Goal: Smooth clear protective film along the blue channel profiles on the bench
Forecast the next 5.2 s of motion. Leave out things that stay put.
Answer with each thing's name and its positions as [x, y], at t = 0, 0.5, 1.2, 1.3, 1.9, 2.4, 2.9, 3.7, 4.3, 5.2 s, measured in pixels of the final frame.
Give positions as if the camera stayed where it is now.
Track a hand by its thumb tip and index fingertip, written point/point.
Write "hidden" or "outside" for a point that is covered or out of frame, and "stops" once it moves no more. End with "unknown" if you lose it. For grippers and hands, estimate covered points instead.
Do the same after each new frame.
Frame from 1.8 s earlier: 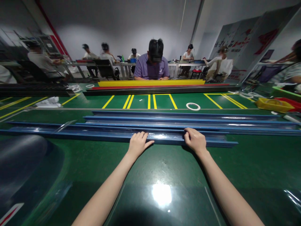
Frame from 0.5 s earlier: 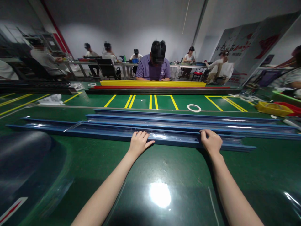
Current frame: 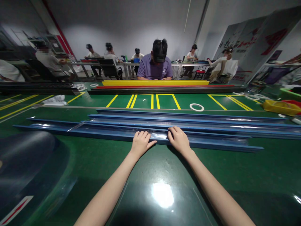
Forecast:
long blue channel profile with clear film: [136, 136] [140, 136] [150, 136] [148, 136] [147, 136] [147, 136] [147, 136] [160, 138] [160, 137] [168, 138]
right hand: [169, 132]/[167, 131] [171, 133]/[168, 131] [185, 132]/[182, 131] [185, 132]/[181, 130] [185, 133]/[181, 130] [185, 132]/[181, 130] [185, 133]/[181, 130] [199, 134]/[194, 131] [197, 132]/[193, 131] [181, 133]/[179, 130]

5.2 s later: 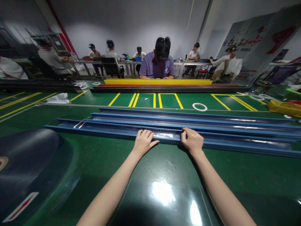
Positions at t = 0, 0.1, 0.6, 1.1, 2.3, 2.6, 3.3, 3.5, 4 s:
right hand: [185, 132]/[182, 129] [189, 133]/[186, 130] [191, 132]/[187, 130] [191, 132]/[187, 130] [191, 133]/[187, 130] [191, 133]/[187, 130] [169, 138]/[168, 137] [168, 138]/[168, 136] [172, 134]/[171, 130]

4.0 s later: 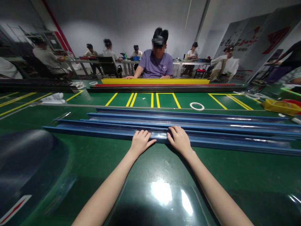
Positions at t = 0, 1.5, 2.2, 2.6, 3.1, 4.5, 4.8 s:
long blue channel profile with clear film: [173, 137] [183, 138] [182, 138] [182, 138] [183, 138] [189, 139] [190, 139]
right hand: [168, 133]/[168, 129] [182, 129]/[181, 130] [179, 131]/[177, 130] [179, 131]/[176, 130] [179, 131]/[177, 130] [194, 131]/[190, 130] [191, 129]/[189, 131]

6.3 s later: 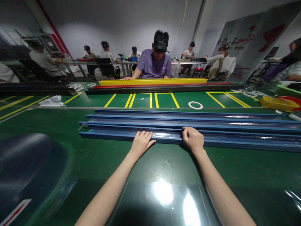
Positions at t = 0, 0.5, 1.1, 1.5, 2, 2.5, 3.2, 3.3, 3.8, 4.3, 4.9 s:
left hand: [156, 141]/[153, 136] [156, 141]/[152, 137] [156, 140]/[152, 137] [156, 140]/[153, 137] [155, 139]/[152, 136] [155, 140]/[149, 135] [155, 140]/[147, 132] [155, 140]/[148, 132] [155, 140]/[147, 136] [155, 140]/[147, 136] [155, 139]/[148, 132]

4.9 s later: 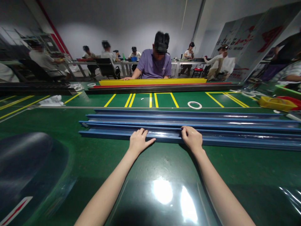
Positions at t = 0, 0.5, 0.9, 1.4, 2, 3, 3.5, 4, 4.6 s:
long blue channel profile with clear film: [194, 137] [194, 137] [194, 138] [193, 137] [197, 138] [197, 143] [193, 144] [188, 144] [184, 143]
left hand: [154, 139]/[148, 132] [154, 139]/[148, 132] [154, 139]/[148, 132] [154, 139]/[148, 133] [153, 138]/[148, 136] [156, 140]/[149, 138] [145, 146]/[141, 142] [137, 146]/[132, 142] [136, 146]/[132, 139]
right hand: [184, 129]/[181, 128] [184, 129]/[181, 128] [183, 129]/[181, 129] [170, 132]/[170, 135] [166, 135]/[169, 137] [170, 139]/[174, 140] [182, 145]/[186, 147] [158, 148]/[159, 145] [147, 147]/[151, 145]

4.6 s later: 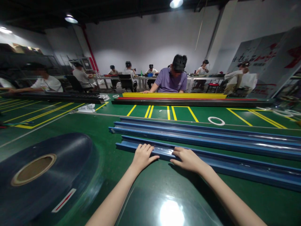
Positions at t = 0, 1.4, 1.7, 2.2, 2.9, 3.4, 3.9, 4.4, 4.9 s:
long blue channel profile with clear film: [212, 161] [204, 160] [204, 160] [205, 161] [201, 160] [196, 159] [195, 160] [206, 164] [218, 165]
left hand: [159, 157]/[154, 150] [158, 157]/[150, 149] [158, 157]/[150, 149] [152, 149]/[148, 149] [130, 141]/[131, 146] [123, 141]/[124, 146] [123, 141]/[125, 145] [130, 138]/[130, 139] [180, 152]/[176, 147]
right hand: [171, 160]/[173, 158] [168, 159]/[167, 160] [168, 159]/[167, 159] [161, 158]/[162, 158] [152, 155]/[154, 156] [143, 153]/[147, 154] [131, 152]/[136, 150] [169, 147]/[167, 147] [204, 156]/[203, 153]

